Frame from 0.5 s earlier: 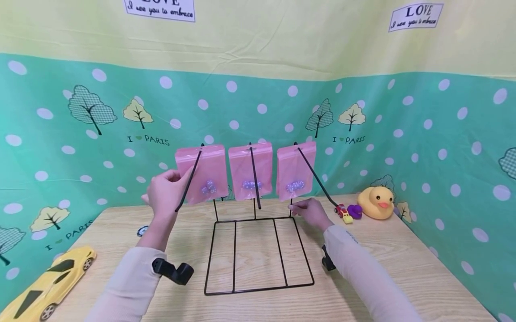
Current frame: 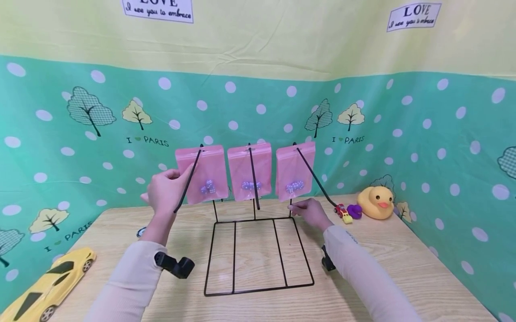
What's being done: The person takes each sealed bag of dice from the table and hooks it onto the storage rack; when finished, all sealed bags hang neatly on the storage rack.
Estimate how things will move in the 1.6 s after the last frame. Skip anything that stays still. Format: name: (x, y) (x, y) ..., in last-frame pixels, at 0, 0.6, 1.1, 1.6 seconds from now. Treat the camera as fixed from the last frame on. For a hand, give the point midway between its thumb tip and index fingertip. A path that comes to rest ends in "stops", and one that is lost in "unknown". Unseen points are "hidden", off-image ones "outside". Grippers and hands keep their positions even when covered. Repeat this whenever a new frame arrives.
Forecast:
left hand: (186, 169) (185, 171) (182, 180) (180, 184)

